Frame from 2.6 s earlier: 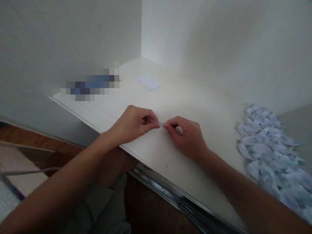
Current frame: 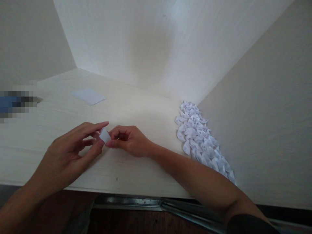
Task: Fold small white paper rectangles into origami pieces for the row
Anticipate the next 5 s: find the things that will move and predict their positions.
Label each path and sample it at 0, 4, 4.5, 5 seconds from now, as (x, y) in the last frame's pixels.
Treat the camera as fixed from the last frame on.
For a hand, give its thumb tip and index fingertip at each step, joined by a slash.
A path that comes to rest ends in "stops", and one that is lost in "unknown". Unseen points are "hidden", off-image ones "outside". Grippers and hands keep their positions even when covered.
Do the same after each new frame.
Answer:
white paper rectangle: (90, 96) (84, 92) (85, 94) (52, 93)
right hand: (100, 151)/(111, 141) (88, 94)/(94, 87) (88, 93)/(94, 88) (74, 83)/(80, 96)

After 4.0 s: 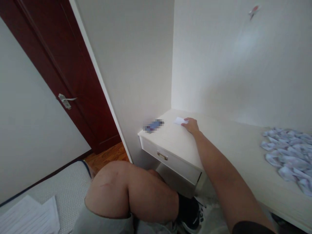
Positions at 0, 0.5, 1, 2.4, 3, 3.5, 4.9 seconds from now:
white paper rectangle: (180, 121) (180, 122) (181, 121) (183, 132) (187, 130) (188, 131) (186, 135)
right hand: (182, 122)/(184, 118) (182, 122)/(184, 119) (188, 117)/(188, 122) (189, 137)/(189, 138) (193, 136)/(191, 136) (190, 136)/(191, 138) (189, 134)/(189, 138)

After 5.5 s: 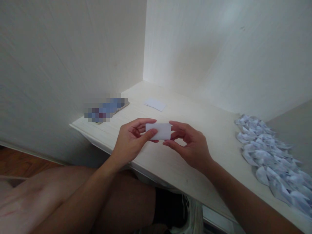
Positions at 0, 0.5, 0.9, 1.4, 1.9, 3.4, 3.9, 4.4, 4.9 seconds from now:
white paper rectangle: (158, 131) (162, 135) (162, 135) (162, 135) (162, 135) (163, 136) (163, 137) (163, 143) (162, 141)
left hand: (161, 130)/(157, 122) (162, 133)/(161, 124) (159, 130)/(157, 123) (161, 131)/(157, 124) (158, 130)/(155, 123) (160, 132)/(156, 126) (159, 131)/(157, 125) (162, 138)/(159, 127) (164, 138)/(161, 126)
right hand: (163, 142)/(167, 123) (166, 133)/(168, 130) (168, 132)/(168, 127) (168, 132)/(168, 127) (169, 132)/(169, 127) (169, 134)/(169, 127) (169, 133)/(169, 128) (165, 136)/(166, 142) (163, 139)/(161, 141)

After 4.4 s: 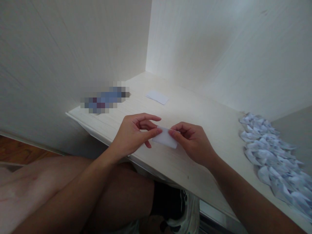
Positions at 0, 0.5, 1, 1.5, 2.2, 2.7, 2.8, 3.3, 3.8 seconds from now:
white paper rectangle: (165, 137) (165, 135) (167, 132) (171, 133) (173, 140) stops
left hand: (165, 132)/(162, 120) (167, 132)/(164, 120) (167, 131)/(166, 119) (170, 131)/(165, 118) (172, 132)/(168, 121) (170, 128)/(163, 116) stops
right hand: (168, 130)/(168, 136) (166, 134)/(163, 135) (169, 131)/(168, 132) (173, 127)/(173, 130) (170, 129)/(172, 136) (173, 127)/(174, 136) (172, 127)/(173, 135) (170, 128)/(170, 135) (172, 127)/(171, 133)

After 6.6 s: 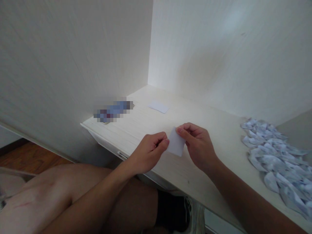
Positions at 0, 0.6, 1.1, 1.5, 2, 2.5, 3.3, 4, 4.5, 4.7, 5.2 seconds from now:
white paper rectangle: (176, 142) (177, 140) (180, 137) (179, 138) (172, 136) (168, 129) (170, 129) (169, 132) (169, 135) stops
left hand: (170, 139)/(162, 149) (171, 142)/(163, 153) (169, 143)/(165, 140) (168, 148)/(177, 135) (166, 142)/(173, 140) (164, 138)/(169, 130) (166, 135)/(163, 129) (167, 132)/(163, 124) (168, 134)/(166, 129) stops
right hand: (174, 129)/(176, 134) (178, 126)/(179, 131) (181, 124)/(183, 129) (179, 126)/(181, 131) (178, 127)/(177, 123) (171, 137)/(173, 136) (171, 132)/(175, 139) (170, 134)/(180, 131) (166, 141)/(170, 132) (169, 137)/(170, 129) (169, 138)/(167, 131)

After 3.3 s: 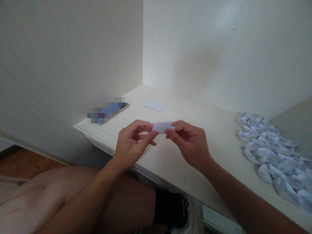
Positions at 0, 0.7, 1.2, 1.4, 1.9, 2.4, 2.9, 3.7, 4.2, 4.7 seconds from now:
white paper rectangle: (163, 127) (162, 130) (163, 133) (163, 132) (163, 133) (163, 131) (163, 131) (163, 132) (163, 132) (162, 135)
left hand: (159, 133)/(156, 127) (161, 130)/(157, 122) (161, 132)/(159, 127) (161, 130)/(158, 129) (160, 131)/(159, 128) (161, 129)/(158, 125) (159, 127)/(157, 120) (161, 129)/(158, 126) (161, 129)/(158, 126) (162, 132)/(159, 129)
right hand: (165, 130)/(168, 137) (163, 131)/(173, 128) (160, 140)/(163, 130) (162, 135)/(164, 127) (163, 136)/(160, 129) (162, 131)/(166, 126) (163, 129)/(167, 124) (163, 130)/(166, 125) (163, 130)/(166, 125) (165, 130)/(165, 128)

